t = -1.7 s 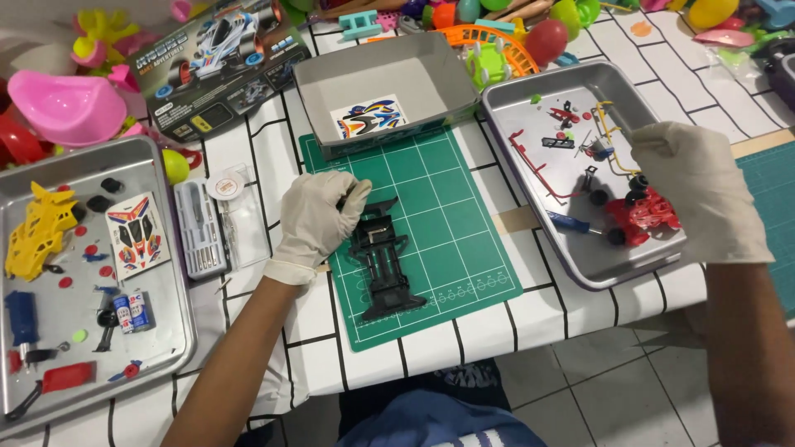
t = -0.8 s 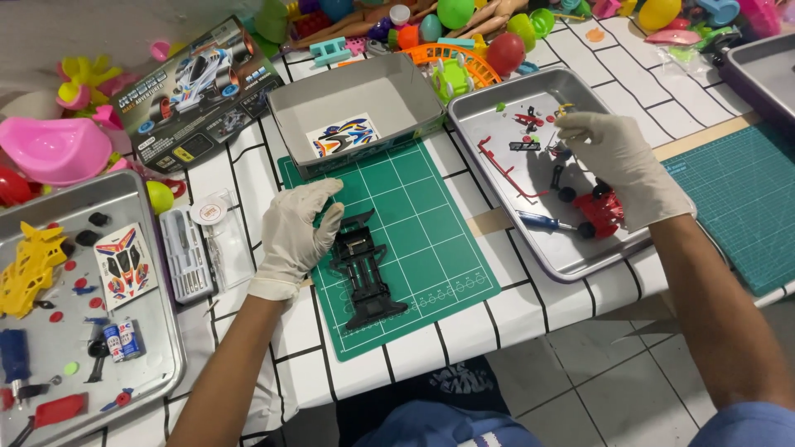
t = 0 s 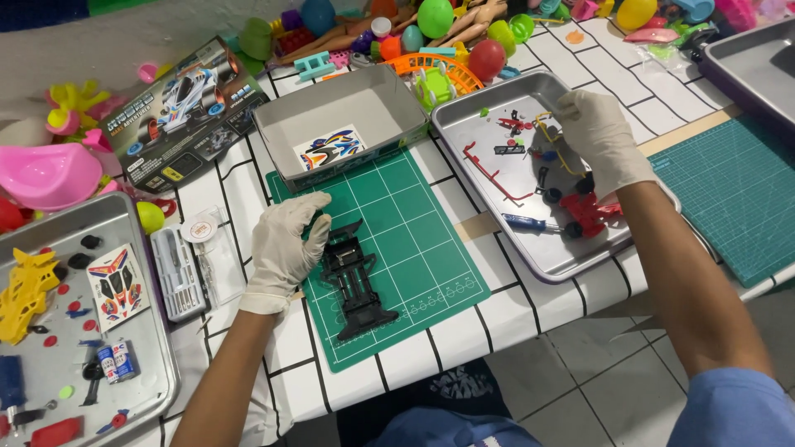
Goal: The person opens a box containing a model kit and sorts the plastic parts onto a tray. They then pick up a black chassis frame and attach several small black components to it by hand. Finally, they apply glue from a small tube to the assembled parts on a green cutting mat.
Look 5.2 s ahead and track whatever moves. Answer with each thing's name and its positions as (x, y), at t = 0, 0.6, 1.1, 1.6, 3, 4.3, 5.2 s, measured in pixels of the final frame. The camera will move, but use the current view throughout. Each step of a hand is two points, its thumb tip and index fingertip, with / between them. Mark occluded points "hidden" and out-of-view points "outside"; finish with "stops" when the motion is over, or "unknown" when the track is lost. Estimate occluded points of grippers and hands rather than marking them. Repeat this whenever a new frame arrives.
small metal contact piece: hidden hidden hidden (402, 199) (351, 224) (338, 256) (342, 254)
left hand: (331, 217)/(331, 194) (332, 218)/(328, 195) (336, 219)/(329, 196) (361, 222)/(352, 207) (357, 232)/(359, 223) (327, 219)/(309, 235) (326, 219)/(306, 238)
right hand: (560, 117)/(557, 107) (552, 116)/(569, 88) (545, 127)/(548, 86) (412, 205)/(420, 164) (357, 225)/(348, 178) (354, 258)/(329, 228) (355, 258)/(336, 232)

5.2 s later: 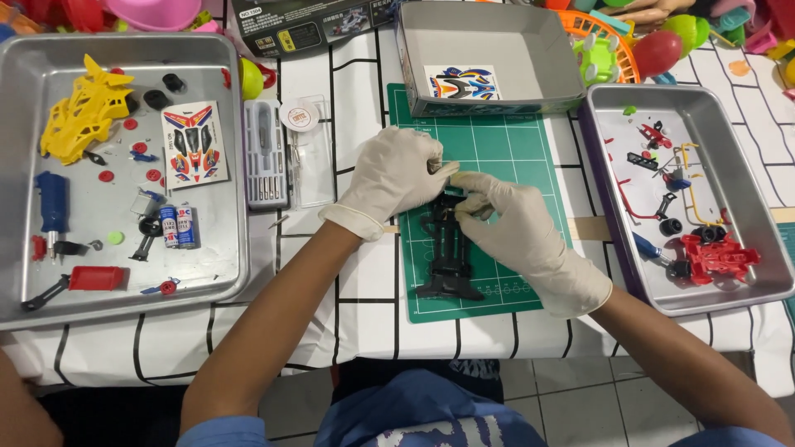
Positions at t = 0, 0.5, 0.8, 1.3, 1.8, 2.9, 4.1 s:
black model car chassis: (448, 245) (453, 248) (453, 245) (457, 247) (467, 244) (458, 250) (455, 255)
left hand: (452, 165)/(424, 178) (453, 167)/(425, 180) (453, 166)/(424, 179) (456, 170)/(423, 178) (457, 169)/(427, 179) (455, 183)/(427, 180) (458, 182)/(426, 181)
right hand: (464, 218)/(455, 183) (464, 220)/(453, 190) (464, 219)/(451, 192) (466, 224)/(454, 185) (473, 234)/(462, 193) (471, 232)/(444, 195) (480, 226)/(464, 185)

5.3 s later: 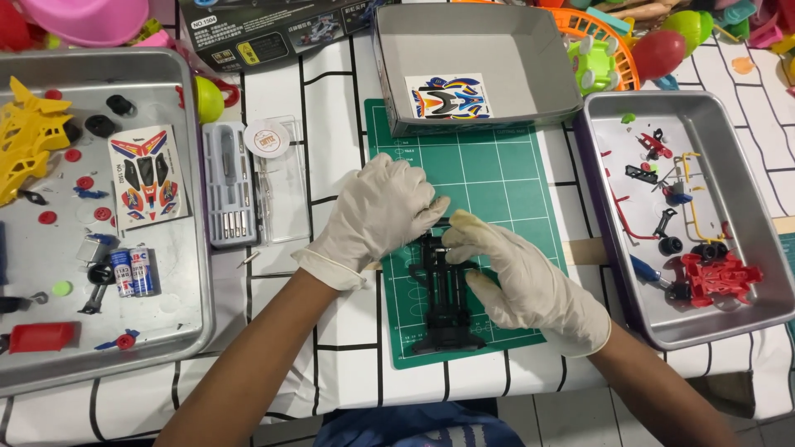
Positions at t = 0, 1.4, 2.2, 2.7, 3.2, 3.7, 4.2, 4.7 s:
small silver motor with blue end cap: (677, 196) (677, 196) (677, 196) (677, 196) (677, 196) (677, 196) (783, 195) (715, 214)
black model car chassis: (445, 289) (460, 298) stops
left hand: (445, 207)/(410, 208) (346, 286)/(352, 242) (302, 316)/(308, 290) unknown
right hand: (473, 265)/(465, 221) outside/(543, 368) outside outside (724, 437)/(754, 406) (728, 223)/(709, 185) outside (726, 230)/(725, 216)

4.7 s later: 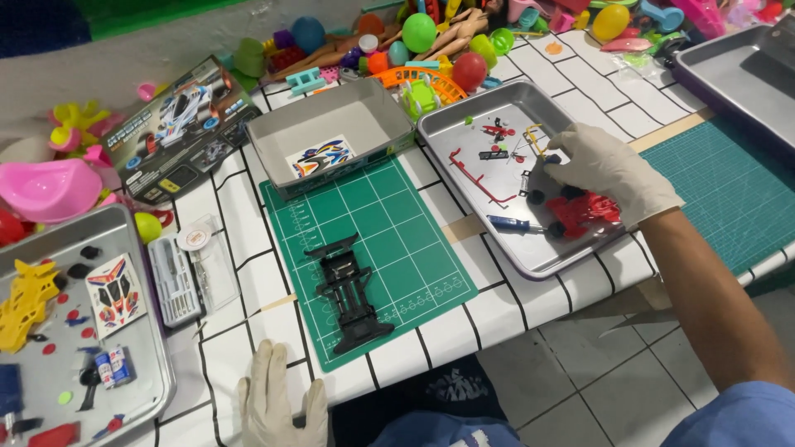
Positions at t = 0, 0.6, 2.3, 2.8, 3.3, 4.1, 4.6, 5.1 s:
small silver motor with blue end cap: (554, 158) hidden hidden (525, 108) (537, 104) (474, 256) (402, 428) (407, 386)
tiny white pinion gear: hidden hidden hidden hidden hidden hidden (344, 418) (373, 394)
left hand: (320, 380)/(279, 347) (305, 425)/(268, 400) unknown
right hand: (546, 166)/(549, 156) (520, 153)/(506, 155) (550, 116)/(546, 122) (513, 119)/(505, 111) (530, 107)/(514, 101) (402, 373)/(397, 369) (411, 431)/(422, 403) (411, 399)/(416, 371)

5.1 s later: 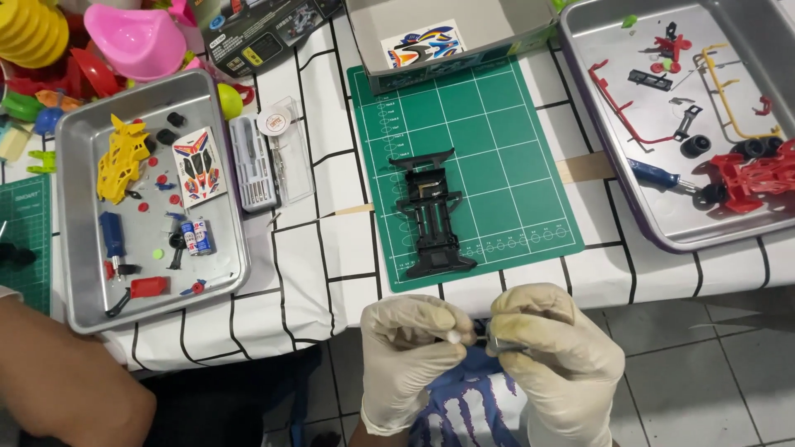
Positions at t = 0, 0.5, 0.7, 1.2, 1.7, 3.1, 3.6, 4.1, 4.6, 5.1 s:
small silver motor with blue end cap: (503, 344) (536, 339) (528, 328) (519, 310) (514, 327) (496, 350) (484, 352) (482, 348) (479, 352) (477, 358)
tiny white pinion gear: (453, 337) (485, 342) hidden hidden hidden hidden hidden (461, 374) (460, 379) (463, 384)
left hand: (475, 347)/(458, 331) (500, 349)/(481, 334) (499, 337)/(489, 315) (488, 326)/(489, 311) (496, 358)/(493, 340) (486, 381)/(474, 370) (478, 374)/(466, 369) (484, 374)/(471, 366) (475, 367)/(460, 358) (473, 362)/(457, 351)
right hand: (493, 352)/(504, 324) (545, 362)/(562, 331) (536, 346)/(553, 316) (520, 321)/(538, 298) (526, 349)/(528, 307) (490, 363)/(514, 335) (481, 369)/(494, 328) (478, 358)/(495, 330) (480, 361)/(489, 332) (483, 367)/(484, 340)

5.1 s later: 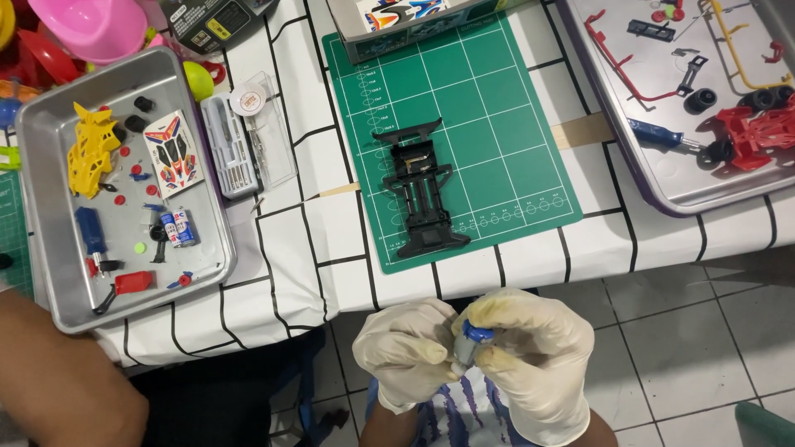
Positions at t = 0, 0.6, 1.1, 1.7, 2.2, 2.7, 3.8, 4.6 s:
small silver motor with blue end cap: (470, 343) (475, 336) (471, 335) (463, 338) (463, 336) (460, 337) (454, 337) (449, 340)
left hand: (466, 346)/(450, 335) (476, 347)/(457, 334) (471, 350)/(452, 335) (475, 350)/(452, 331) (481, 352)/(455, 333) (472, 355)/(446, 336) (463, 346)/(442, 325) (459, 340)/(445, 326)
right hand: (475, 353)/(477, 324) (479, 344)/(486, 315) (481, 341)/(481, 311) (471, 343)/(471, 317) (474, 342)/(472, 319) (469, 345)/(467, 320) (458, 333)/(445, 314) (458, 332)/(440, 316)

